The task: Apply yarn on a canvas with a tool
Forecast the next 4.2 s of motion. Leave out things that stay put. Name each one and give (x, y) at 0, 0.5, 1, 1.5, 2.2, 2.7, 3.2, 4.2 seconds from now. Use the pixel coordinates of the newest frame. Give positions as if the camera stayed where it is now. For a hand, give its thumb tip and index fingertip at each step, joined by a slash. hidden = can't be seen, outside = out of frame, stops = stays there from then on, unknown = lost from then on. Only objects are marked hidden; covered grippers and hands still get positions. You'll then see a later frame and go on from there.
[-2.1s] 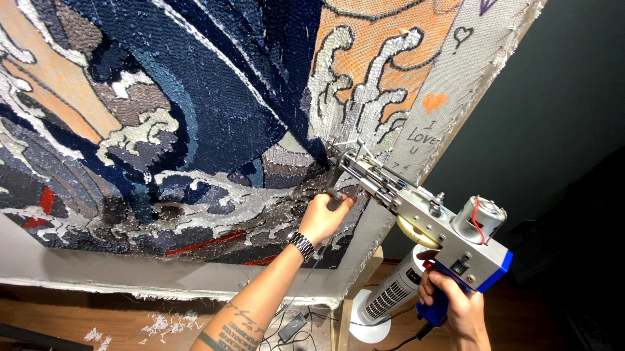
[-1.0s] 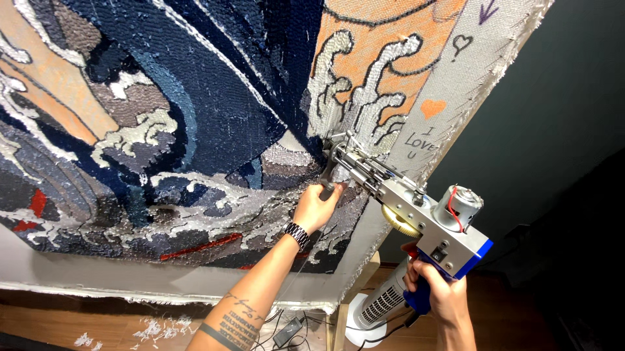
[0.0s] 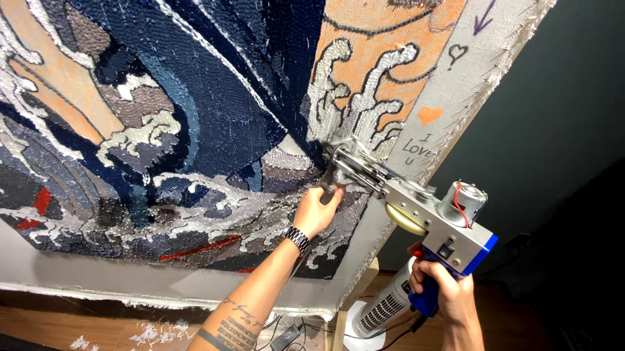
silver and blue tufting gun: (428, 217) (430, 213) (432, 206) (431, 204) (433, 200) (438, 193) (442, 190) (459, 228)
left hand: (342, 189)/(343, 194) (343, 185)/(335, 203) (343, 177)/(344, 180) (345, 176)/(343, 183) (346, 168)/(344, 175) (348, 160)/(344, 175) (350, 161)/(347, 161) (356, 213)/(359, 217)
right hand: (422, 262)/(411, 253) (423, 258)/(412, 249) (424, 250)/(412, 241) (425, 252)/(411, 240) (428, 247)/(417, 237) (430, 240)/(419, 230) (433, 241)/(429, 236) (459, 280)/(441, 256)

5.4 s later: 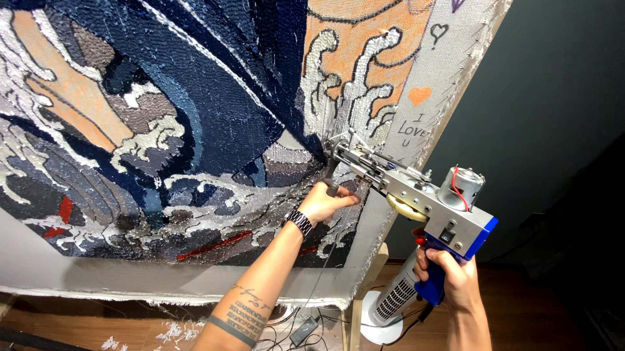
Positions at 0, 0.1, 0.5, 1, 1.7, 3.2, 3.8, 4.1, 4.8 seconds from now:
silver and blue tufting gun: (429, 205) (426, 202) (416, 201) (418, 202) (422, 189) (449, 188) (457, 198) (465, 202) (451, 217)
left hand: (359, 200)/(347, 196) (358, 195)/(348, 196) (354, 185)/(351, 184) (354, 184)/(347, 184) (355, 174)/(346, 171) (365, 169)/(366, 170) (373, 178)/(373, 155) (375, 187)/(377, 191) (367, 214)/(367, 214)
right hand: (427, 250)/(415, 235) (424, 250)/(414, 239) (412, 241)/(406, 233) (410, 237)/(402, 238) (414, 227)/(406, 228) (445, 229)/(443, 211) (455, 244)/(439, 224) (464, 252)/(445, 230) (452, 260)/(434, 241)

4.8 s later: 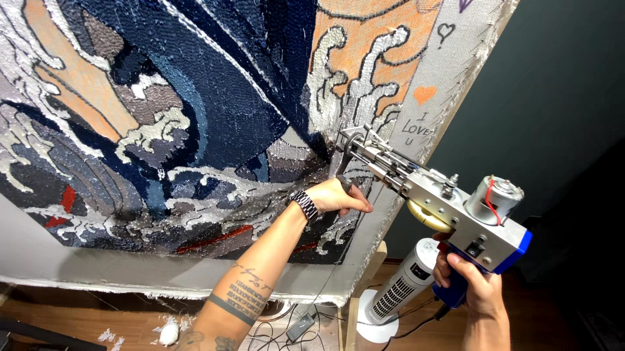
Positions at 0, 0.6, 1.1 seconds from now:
silver and blue tufting gun: (452, 214) (436, 213) (422, 203)
left hand: (369, 210)/(369, 210) (368, 207)/(361, 209) (361, 190)/(342, 193)
right hand: (452, 257)/(435, 238) (436, 253)/(428, 243) (420, 241)/(409, 230)

